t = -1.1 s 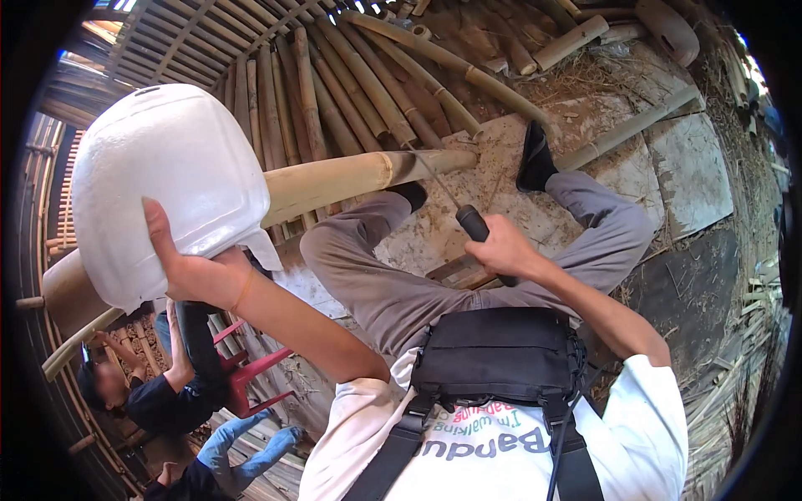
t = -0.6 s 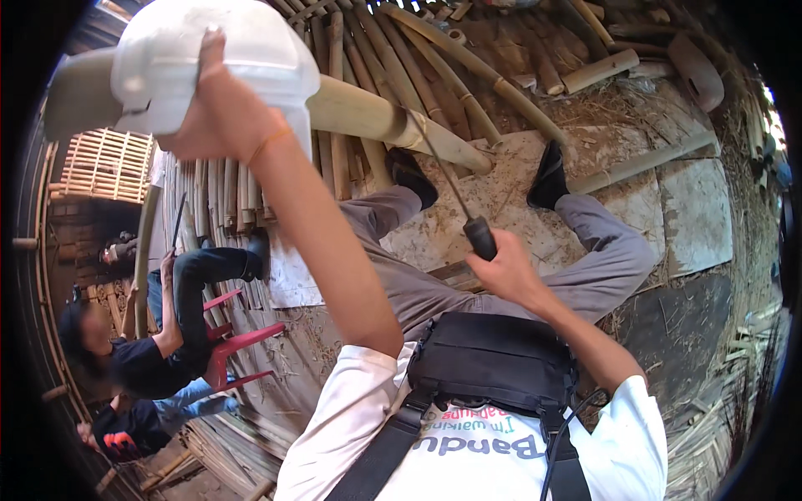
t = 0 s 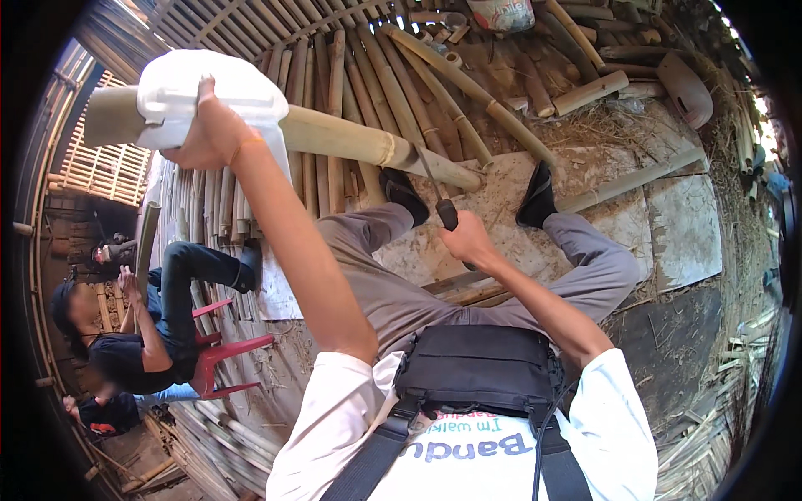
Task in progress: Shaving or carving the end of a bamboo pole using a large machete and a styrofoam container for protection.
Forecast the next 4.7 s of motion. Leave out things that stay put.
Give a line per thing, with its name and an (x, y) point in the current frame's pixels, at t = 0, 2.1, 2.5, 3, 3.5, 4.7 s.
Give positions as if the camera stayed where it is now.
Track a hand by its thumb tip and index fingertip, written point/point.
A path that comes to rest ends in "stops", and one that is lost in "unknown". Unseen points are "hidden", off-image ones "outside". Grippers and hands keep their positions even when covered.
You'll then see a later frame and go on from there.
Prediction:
thick bamboo pole: (307, 130) (325, 135) (331, 129) (314, 139) (297, 146) (280, 156)
white styrofoam container: (213, 103) (228, 86) (225, 91) (219, 99) (205, 119) (190, 148)
black-handled machete: (440, 195) (468, 215) (441, 210) (446, 209) (413, 212) (398, 227)
left hand: (206, 80)/(166, 127) (218, 83)/(178, 84) (220, 69)/(175, 88) (211, 71)/(161, 113) (192, 94)/(155, 143) (180, 124)/(157, 179)
right hand: (440, 234)/(449, 237) (467, 251)/(475, 254) (442, 246)/(450, 252) (442, 243)/(451, 250) (414, 253)/(425, 256) (405, 260)/(413, 260)

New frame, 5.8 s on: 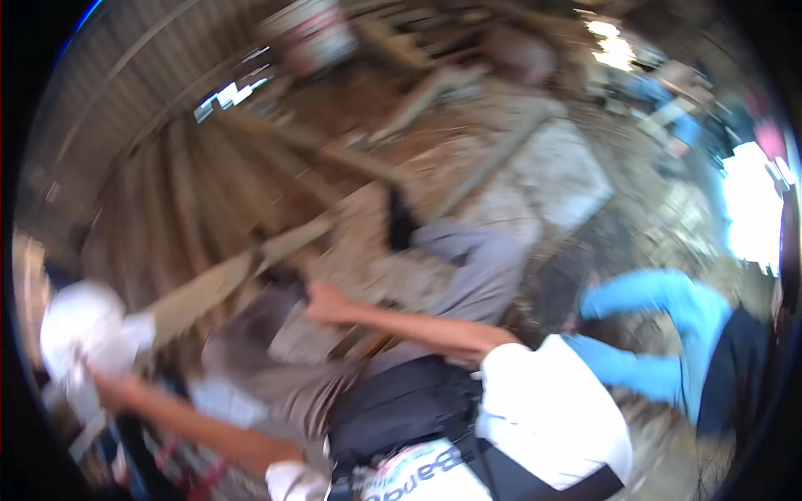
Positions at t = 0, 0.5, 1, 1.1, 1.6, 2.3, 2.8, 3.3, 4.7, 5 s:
thick bamboo pole: (194, 298) (184, 295) (170, 290) (159, 297) (166, 277) (157, 285) (185, 272) (200, 255) (204, 258) (177, 313)
white styrofoam container: (90, 336) (86, 330) (81, 321) (82, 325) (84, 271) (77, 306) (80, 281) (80, 257) (84, 268) (88, 340)
black-handled machete: (278, 273) (286, 266) (311, 277) (306, 273) (298, 261) (289, 289) (308, 273) (289, 283) (290, 286) (298, 287)
right hand: (303, 316)/(309, 312) (303, 314)/(306, 311) (318, 302)/(329, 304) (319, 303)/(330, 306) (315, 294)/(324, 296) (305, 322)/(318, 321) (320, 309)/(330, 310) (312, 315)/(315, 311) (310, 314)/(321, 311) (316, 323)/(325, 322)

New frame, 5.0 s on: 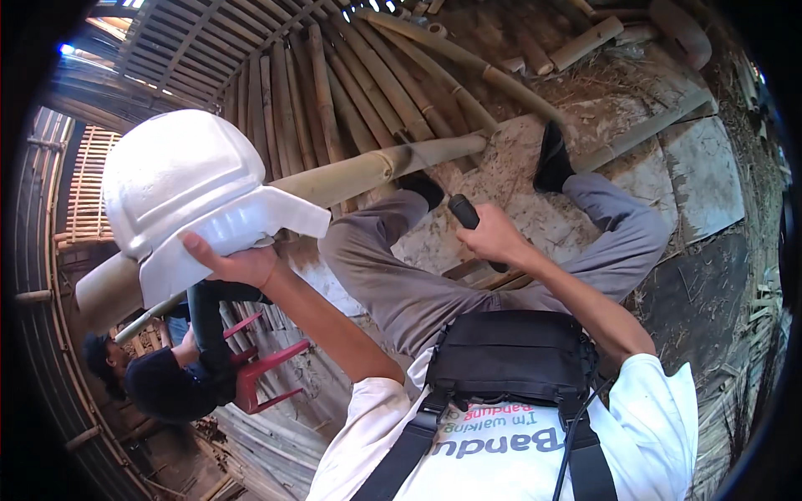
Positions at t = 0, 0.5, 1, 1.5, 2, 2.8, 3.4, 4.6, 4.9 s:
thick bamboo pole: (311, 188) (294, 197) (312, 197) (332, 187) (349, 177) (354, 174) (356, 174) (383, 118) (382, 120)
white styrofoam container: (190, 200) (179, 186) (181, 171) (190, 147) (204, 139) (216, 136) (212, 132) (223, 97) (221, 96)
black-handled machete: (450, 195) (428, 205) (432, 206) (472, 192) (483, 186) (475, 185) (476, 195) (466, 192) (471, 175)
left hand: (184, 233)/(173, 212) (179, 268)/(163, 231) (189, 286)/(159, 242) (186, 265)/(163, 224) (199, 239)/(175, 207) (199, 234)/(179, 199) (181, 245)/(165, 205) (227, 98)/(192, 124) (219, 103)/(190, 125)
right hand: (458, 238)/(466, 240) (450, 241)/(461, 243) (449, 238)/(460, 237) (484, 227)/(494, 230) (492, 224)/(503, 228) (485, 220)/(494, 225) (492, 236)/(505, 239) (475, 230)/(488, 237) (475, 216)/(485, 221)

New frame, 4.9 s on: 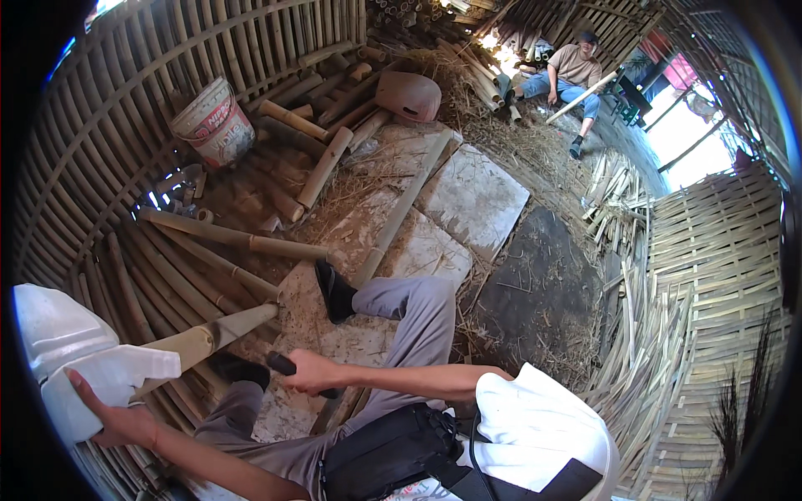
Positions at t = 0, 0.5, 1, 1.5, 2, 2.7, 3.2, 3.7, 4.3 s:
white styrofoam container: (75, 357) (74, 353) (76, 343) (74, 330) (71, 321) (70, 325) (67, 321) (65, 325) (65, 346)
black-handled machete: (263, 356) (276, 351) (323, 349) (344, 349) (350, 354) (356, 352) (357, 352) (355, 351) (364, 352)
left hand: (78, 366)/(65, 381) (81, 378)/(69, 383) (79, 369)/(68, 374) (78, 359)/(69, 363) (78, 360)/(69, 361) (76, 346)/(70, 372) (75, 345)/(67, 367) (70, 348)/(61, 364) (72, 354)/(62, 372)
right hand: (285, 384)/(294, 383) (298, 379)/(307, 379) (338, 368)/(344, 366) (358, 367)/(360, 362) (360, 371)/(356, 365) (352, 380)/(357, 372) (350, 381)/(355, 373) (352, 382)/(355, 375) (359, 377)/(355, 362)

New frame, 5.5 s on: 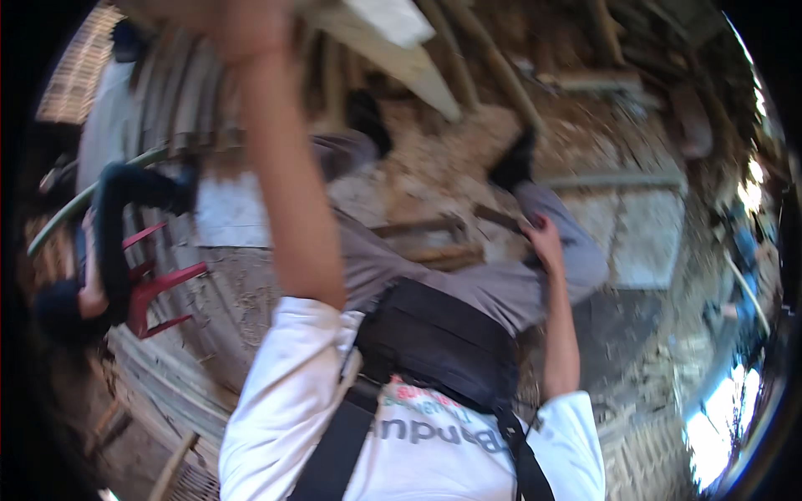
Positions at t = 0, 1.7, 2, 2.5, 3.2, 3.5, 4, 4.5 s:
thick bamboo pole: hidden (338, 47) (344, 44) (333, 50) (275, 56) outside (611, 4) (526, 54)
white styrofoam container: hidden outside outside outside hidden hidden (735, 69) (572, 114)
black-handled machete: (508, 222) (488, 224) (491, 226) (485, 225) (491, 226) (491, 220) (482, 219) (488, 210)
right hand: (520, 223)/(529, 213) (482, 230)/(493, 227) (485, 232)/(494, 228) (479, 231)/(486, 231) (484, 230)/(497, 230) (480, 227)/(493, 228) (469, 226)/(482, 225) (462, 231)/(479, 227)

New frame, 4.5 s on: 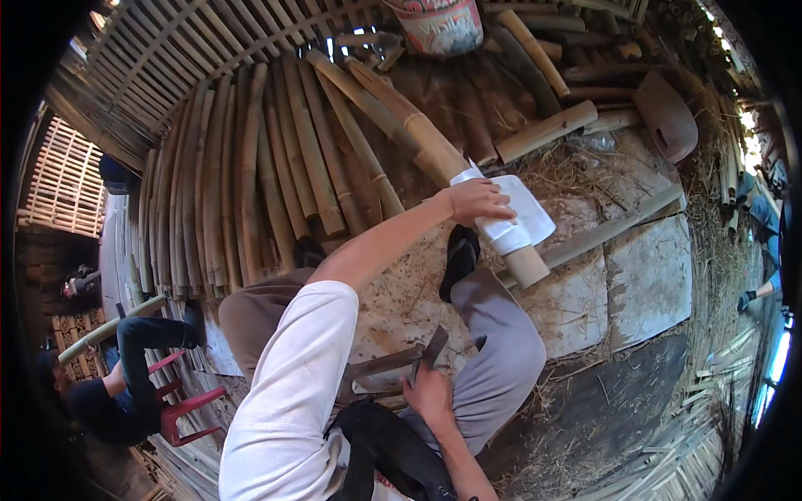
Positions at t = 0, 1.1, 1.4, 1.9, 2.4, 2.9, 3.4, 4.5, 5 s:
thick bamboo pole: (444, 158) (465, 150) stops
white styrofoam container: (511, 213) (492, 171) (317, 200) (203, 289) (170, 349) (224, 339) (219, 330) (215, 297) (178, 299)
black-handled machete: (431, 351) (433, 352) (433, 357) (426, 353) (447, 355) (445, 354) (445, 354) (444, 364) (445, 362)
left hand: (481, 223)/(511, 219) (469, 193)/(481, 150) (272, 234)/(253, 194) (166, 310)/(151, 290) (165, 379)/(145, 344) (252, 377)/(212, 339) (243, 357)/(209, 327) (227, 338)/(187, 300) (195, 340)/(155, 309)
right hand: (403, 379)/(424, 369) (408, 374)/(429, 363) (413, 368)/(431, 360) (425, 365)/(431, 353) (452, 372)/(455, 364) (447, 376)/(456, 368) (453, 378)/(456, 369) (439, 392)/(444, 385) (439, 390)/(444, 381)

